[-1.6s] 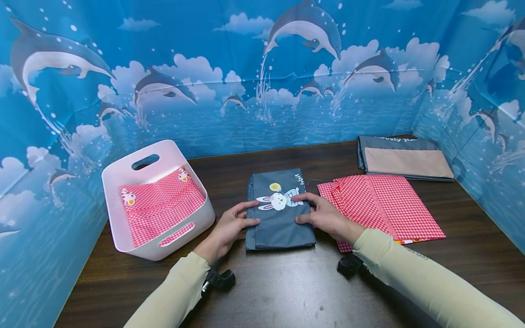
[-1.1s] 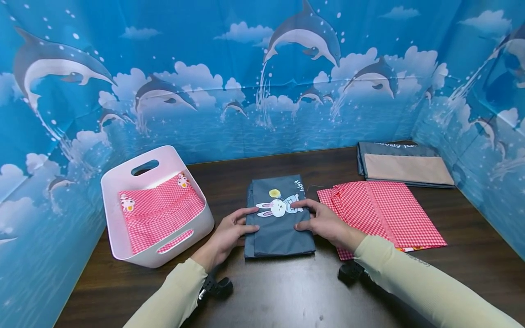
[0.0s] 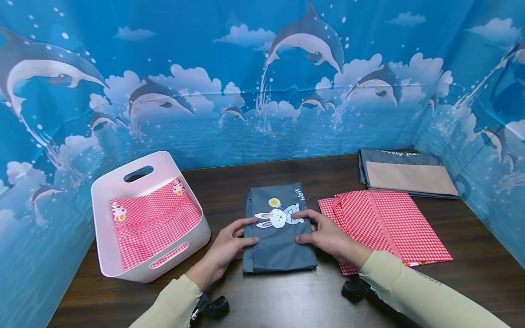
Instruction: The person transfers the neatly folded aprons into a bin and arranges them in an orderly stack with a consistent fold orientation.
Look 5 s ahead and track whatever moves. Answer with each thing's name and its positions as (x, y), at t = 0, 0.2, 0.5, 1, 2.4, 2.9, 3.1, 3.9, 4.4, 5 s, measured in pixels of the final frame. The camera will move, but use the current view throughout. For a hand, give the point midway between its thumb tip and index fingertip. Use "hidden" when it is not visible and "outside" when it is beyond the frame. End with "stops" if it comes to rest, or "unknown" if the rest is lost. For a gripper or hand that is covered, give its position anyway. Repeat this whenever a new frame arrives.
folded gray apron with rabbit print: (279, 227) (279, 226) (278, 226) (279, 226) (243, 186) (221, 188) (214, 188) (158, 191) (149, 194) (151, 198)
left hand: (252, 229) (252, 229) (252, 229) (253, 229) (210, 191) (186, 193) (176, 194) (117, 194) (109, 198) (113, 204)
right hand: (287, 227) (288, 227) (287, 227) (287, 227) (259, 186) (236, 187) (227, 187) (178, 195) (171, 197) (172, 199)

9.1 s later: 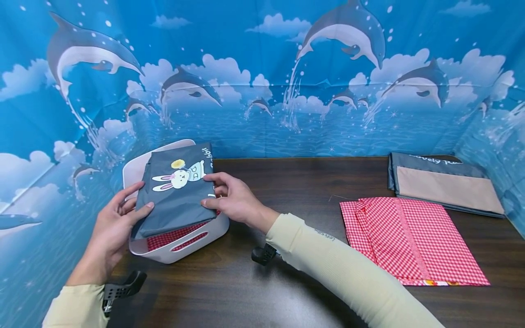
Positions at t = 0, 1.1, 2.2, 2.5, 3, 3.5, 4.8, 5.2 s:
folded gray apron with rabbit print: (177, 188) (171, 185) (169, 193) (169, 193) (166, 188) (183, 208) stops
left hand: (143, 190) (133, 190) (130, 201) (130, 201) (128, 197) (117, 202) (231, 213) (233, 213)
right hand: (196, 190) (193, 189) (192, 192) (192, 190) (192, 183) (212, 181) (369, 217) (381, 230)

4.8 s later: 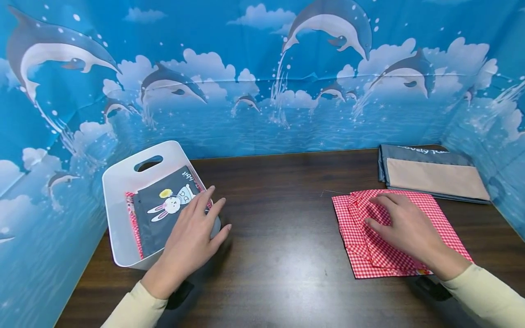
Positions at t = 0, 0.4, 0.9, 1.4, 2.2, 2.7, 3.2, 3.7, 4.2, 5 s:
folded red gingham apron: (400, 233) (401, 233) (381, 237) (350, 244) (325, 253) (329, 248) (322, 238) (323, 239) (325, 242) (318, 242)
left hand: (221, 215) (223, 215) (223, 214) (223, 215) (266, 234) (296, 269) (298, 270) (283, 238) (272, 230) (272, 221)
right hand: (361, 212) (373, 223) (353, 228) (323, 239) (336, 238) (335, 234) (322, 219) (342, 206) (349, 218) (338, 210)

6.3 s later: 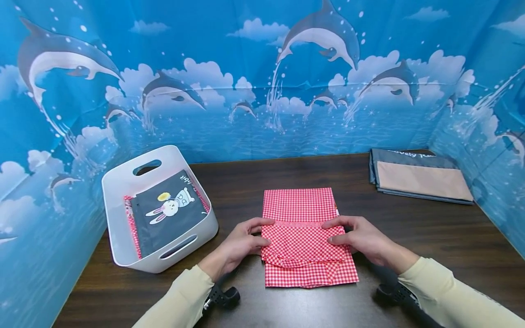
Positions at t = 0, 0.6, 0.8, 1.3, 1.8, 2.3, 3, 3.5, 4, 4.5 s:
folded red gingham apron: (304, 237) (305, 232) (305, 223) stops

